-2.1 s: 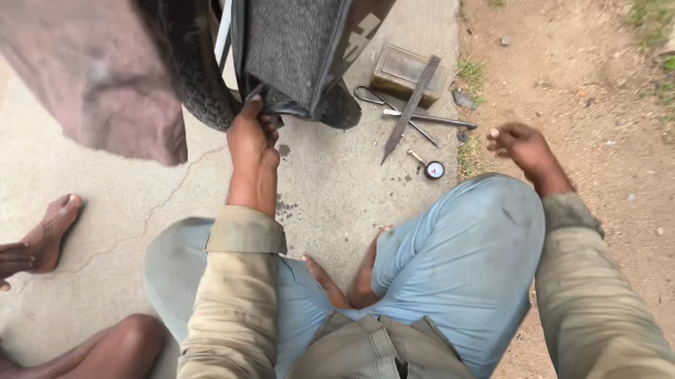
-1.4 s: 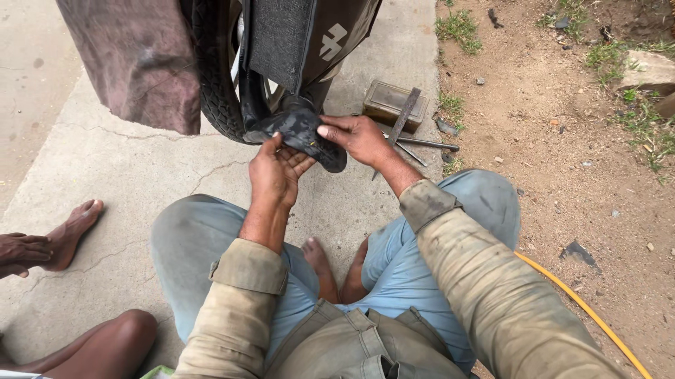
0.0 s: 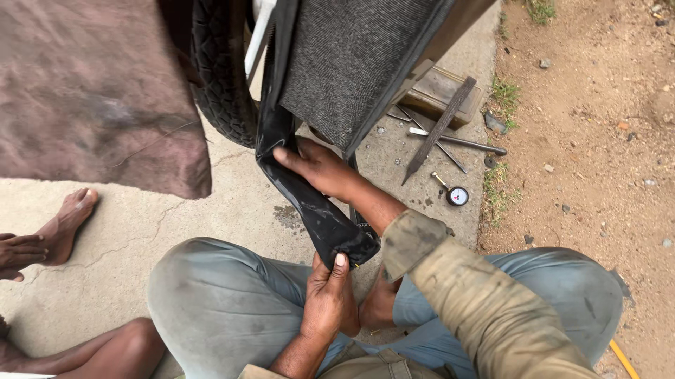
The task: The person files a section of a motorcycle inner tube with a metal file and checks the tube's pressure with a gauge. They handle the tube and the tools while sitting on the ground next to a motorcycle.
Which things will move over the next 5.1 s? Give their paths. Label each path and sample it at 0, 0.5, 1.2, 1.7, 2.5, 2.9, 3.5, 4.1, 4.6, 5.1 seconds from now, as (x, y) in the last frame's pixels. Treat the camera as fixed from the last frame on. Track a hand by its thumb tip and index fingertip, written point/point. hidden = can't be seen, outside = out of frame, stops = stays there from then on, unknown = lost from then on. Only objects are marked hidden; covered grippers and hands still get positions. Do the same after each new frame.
black rubber inner tube: (327, 223) (338, 226) (382, 184) (375, 196) (361, 184) (368, 187) (359, 180) (389, 186) (411, 202) (397, 182)
long flat metal file: (440, 127) (440, 127) (440, 127) (440, 127) (440, 127) (440, 127) (440, 127) (440, 127) (440, 127) (462, 126)
left hand: (340, 256)/(351, 244) (349, 258)/(360, 262) (356, 202)/(370, 220) (358, 207)/(364, 201) (344, 190)/(360, 190) (340, 186)/(357, 183) (367, 195)/(381, 204) (357, 191)/(376, 193) (382, 206)/(403, 200) (397, 214)/(392, 184)
right hand: (279, 150)/(288, 147) (309, 204)/(311, 197) (401, 168)/(387, 172) (385, 174)/(381, 183) (389, 188)/(393, 182) (411, 188)/(416, 186) (404, 136)/(386, 128) (436, 163)/(442, 157) (426, 178)/(448, 179) (418, 160)/(418, 164)

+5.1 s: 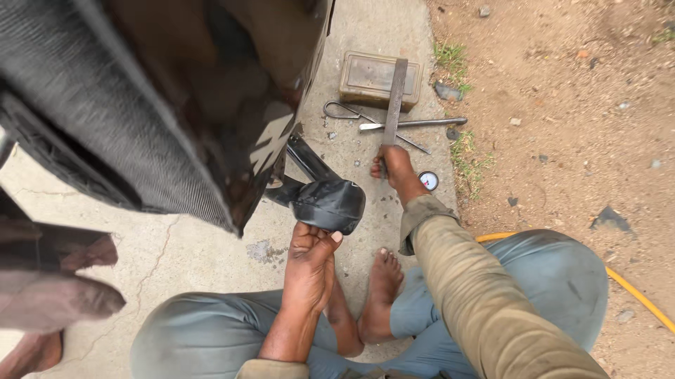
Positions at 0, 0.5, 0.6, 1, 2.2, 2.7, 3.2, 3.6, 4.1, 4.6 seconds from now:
black rubber inner tube: (328, 204) (314, 218) (308, 218) (271, 252) (336, 217) (326, 211) (320, 204) (319, 198) (319, 200) (327, 201)
long flat metal file: (393, 114) (373, 207) (329, 249) (257, 313) (344, 272) (344, 273) (329, 260) (358, 284) (356, 287) (367, 288)
left hand: (336, 239)/(324, 208) (330, 245)/(320, 217) (330, 250)/(320, 223) (295, 276)/(279, 259) (370, 254)/(364, 249) (365, 248)/(361, 240) (357, 240)/(354, 232) (349, 236)/(343, 221) (347, 237)/(343, 217) (357, 240)/(352, 221)
right hand: (379, 148)/(381, 152) (419, 233)/(404, 251) (406, 268)/(393, 273) (380, 302)/(374, 268) (424, 316)/(423, 277) (416, 313)/(414, 277) (408, 305)/(405, 269) (430, 320)/(424, 284) (429, 319)/(423, 283) (440, 328)/(434, 292)

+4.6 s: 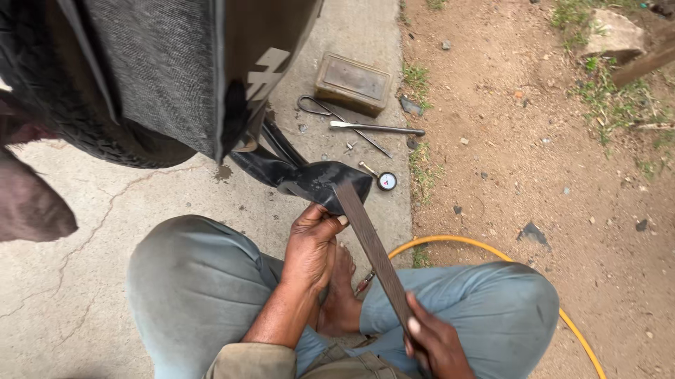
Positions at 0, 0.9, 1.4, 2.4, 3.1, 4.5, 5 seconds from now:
black rubber inner tube: (322, 182) (337, 192) (335, 193) (334, 190) (333, 185) (333, 186) (335, 191)
long flat metal file: (374, 256) (376, 139) (370, 127) (364, 142) (375, 161) (368, 190) (375, 233)
left hand: (345, 223)/(345, 204) (353, 230)/(355, 208) (354, 232)/(355, 212) (359, 224)/(363, 210) (351, 218)/(353, 202) (358, 223)/(361, 209) (359, 226)/(362, 209)
right hand: (406, 313)/(400, 282) (396, 241)/(398, 211) (388, 232)/(390, 202) (380, 237)/(384, 207) (399, 242)/(399, 212) (386, 268)/(388, 239) (394, 298)/(394, 267)

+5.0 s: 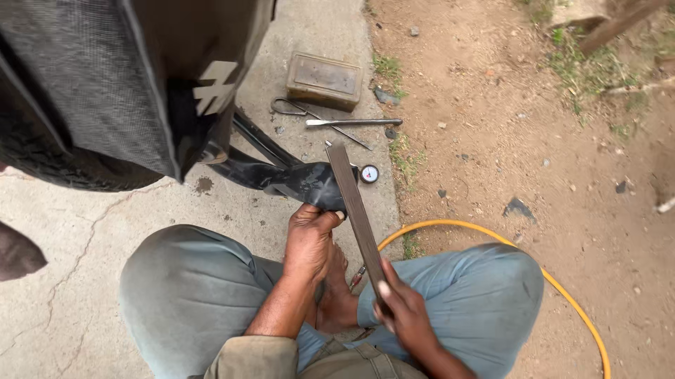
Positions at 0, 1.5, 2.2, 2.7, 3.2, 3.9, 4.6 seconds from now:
long flat metal file: (359, 221) (364, 221) (359, 221) (376, 245) (374, 246) (352, 197) (332, 112)
left hand: (340, 215)/(340, 198) (331, 205)/(326, 190) (341, 214)/(341, 196) stops
right hand: (383, 281)/(381, 252) (396, 278)/(392, 252) (384, 279)/(381, 252) (401, 295)/(396, 267) (405, 294)/(401, 266) (380, 256)/(379, 229) (359, 205)/(363, 177)

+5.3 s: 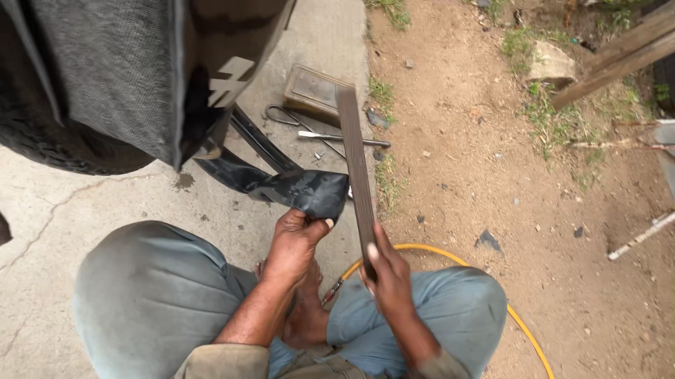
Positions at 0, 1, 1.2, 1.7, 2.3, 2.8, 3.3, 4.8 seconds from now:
black rubber inner tube: (310, 192) (301, 195) (296, 195) (285, 189) (285, 186) (287, 186) (286, 187) (293, 188)
long flat metal file: (358, 177) (332, 140) (331, 176) (340, 254) (338, 257) (343, 256) (342, 233) (326, 134)
left hand: (329, 220)/(331, 208) (326, 226)/(324, 214) (316, 225)/(310, 208) (309, 222)/(305, 214) (308, 216)/(304, 207) (312, 215)/(310, 211) (314, 219)/(309, 214) (314, 220)/(313, 219)
right hand: (372, 252)/(375, 224) (349, 223)/(351, 195) (355, 242)/(355, 215) (371, 306)/(365, 278) (361, 308)/(357, 281) (373, 301)/(368, 274) (372, 291)/(368, 265) (344, 221)/(346, 195)

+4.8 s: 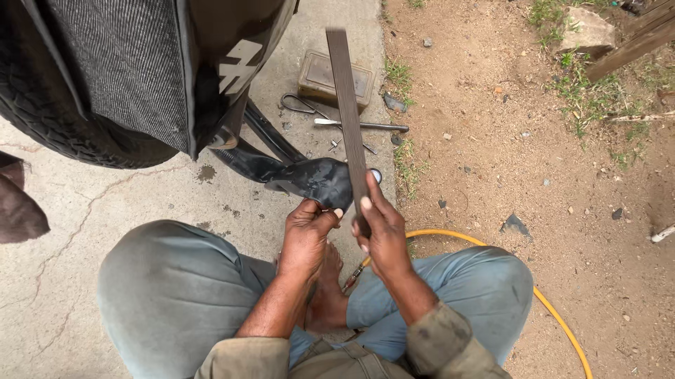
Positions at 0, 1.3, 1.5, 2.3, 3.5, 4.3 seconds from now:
black rubber inner tube: (315, 181) (312, 181) (312, 181) (318, 188) (273, 210) (267, 191)
long flat metal file: (349, 126) (373, 232) (349, 204) (358, 144) (303, 204) (301, 230)
left hand: (336, 214)/(336, 212) (336, 214)/(335, 207) (339, 213)/(337, 209) (335, 215)/(335, 208) (284, 233)/(270, 216) (269, 224)/(260, 212)
right hand: (367, 215)/(369, 188) (401, 290)/(397, 263) (373, 270)/(371, 242) (378, 232)/(380, 203) (352, 272)/(345, 246) (351, 283)/(341, 254)

